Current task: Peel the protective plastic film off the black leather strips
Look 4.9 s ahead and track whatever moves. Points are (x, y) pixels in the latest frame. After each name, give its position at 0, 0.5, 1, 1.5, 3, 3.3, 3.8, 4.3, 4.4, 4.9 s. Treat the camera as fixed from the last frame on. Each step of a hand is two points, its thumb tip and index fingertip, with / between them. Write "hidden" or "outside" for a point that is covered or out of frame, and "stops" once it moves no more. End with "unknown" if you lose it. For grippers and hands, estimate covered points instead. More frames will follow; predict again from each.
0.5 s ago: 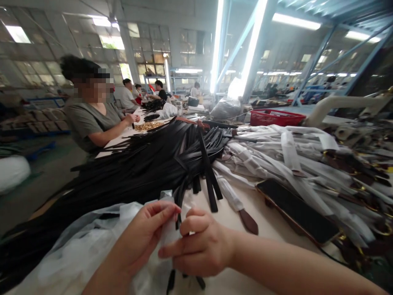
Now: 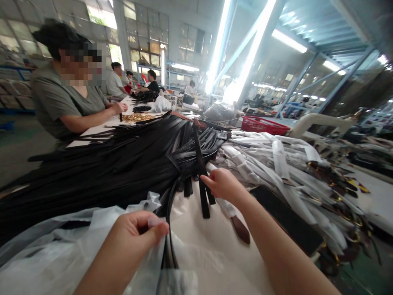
black leather strip: (201, 172) (202, 171) (209, 162) (193, 177) (183, 221) (180, 230) outside outside outside outside
translucent plastic sleeve: (154, 246) (163, 253) (171, 246) hidden outside outside outside outside outside outside
left hand: (171, 225)/(158, 240) (182, 234)/(159, 244) (179, 243)/(175, 246) unknown
right hand: (202, 178)/(209, 188) (200, 183)/(211, 183) (191, 192)/(194, 192) (175, 217)/(180, 213) (181, 209)/(171, 214) (181, 201)/(175, 206) (178, 192)/(185, 199) (181, 191)/(185, 194) (174, 224)/(180, 221) (165, 246)/(184, 245)

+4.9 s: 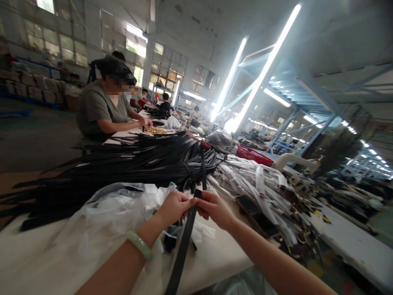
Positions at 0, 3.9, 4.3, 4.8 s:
translucent plastic sleeve: hidden hidden (190, 192) (188, 209)
left hand: (202, 197)/(191, 213) (210, 200)/(208, 220) (195, 196)/(187, 206) (194, 193)/(187, 195)

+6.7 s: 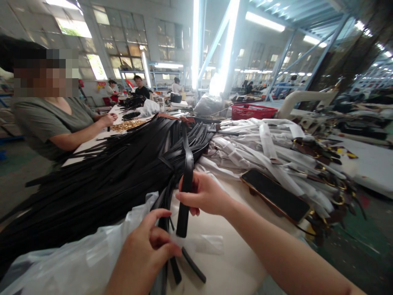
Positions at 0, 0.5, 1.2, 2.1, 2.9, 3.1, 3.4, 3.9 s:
black leather strip: (188, 172) (180, 173) (167, 198) (177, 224) (157, 243) (172, 260) (152, 275) outside
translucent plastic sleeve: (166, 266) (161, 267) (169, 269) (171, 290) (164, 294) outside outside outside
left hand: (177, 245)/(170, 216) (175, 236)/(167, 213) (176, 233)/(163, 207) (179, 236)/(165, 205) (168, 223)/(153, 197) (179, 232)/(165, 202) (169, 225)/(153, 199) (182, 241)/(183, 250)
right hand: (177, 199)/(183, 193) (167, 209)/(176, 202) (164, 199)/(162, 211) (175, 182)/(170, 192) (161, 216)/(157, 225) (177, 182)/(173, 190) (159, 219)/(154, 227) (174, 187)/(169, 196)

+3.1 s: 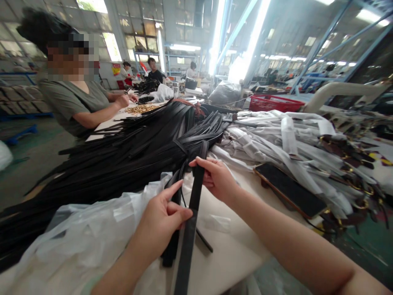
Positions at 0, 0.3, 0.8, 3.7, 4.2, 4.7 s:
black leather strip: (191, 223) (178, 227) (178, 244) hidden hidden hidden
translucent plastic sleeve: (184, 258) (174, 254) (176, 258) hidden hidden hidden
left hand: (192, 205)/(178, 180) (184, 198)/(168, 176) (197, 212)/(195, 221) unknown
right hand: (194, 162)/(188, 169) (177, 191)/(170, 199) (192, 165)/(184, 174) (245, 275)/outside outside outside

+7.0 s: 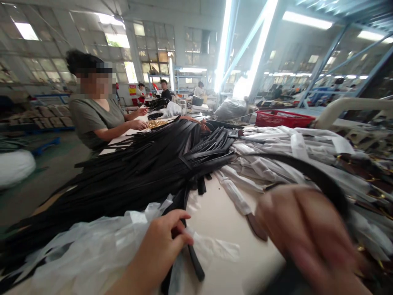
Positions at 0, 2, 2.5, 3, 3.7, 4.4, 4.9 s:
black leather strip: hidden hidden hidden (173, 256) (183, 191) (189, 200) (185, 209)

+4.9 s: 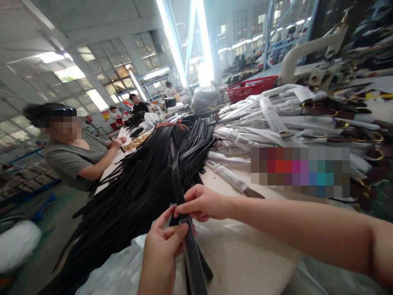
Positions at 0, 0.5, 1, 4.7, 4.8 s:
black leather strip: (184, 215) (185, 229) (189, 237) hidden hidden
translucent plastic sleeve: (193, 261) (195, 269) (198, 270) hidden hidden
translucent plastic sleeve: hidden hidden hidden outside (185, 264)
left hand: (194, 221)/(175, 207) (192, 222)/(175, 207) (194, 223)/(176, 207) (167, 263)/(161, 278) (176, 233)/(171, 236)
right hand: (177, 205)/(180, 211) (179, 209)/(189, 209) (178, 220)/(181, 224) (150, 257)/(154, 275) (168, 203)/(164, 221)

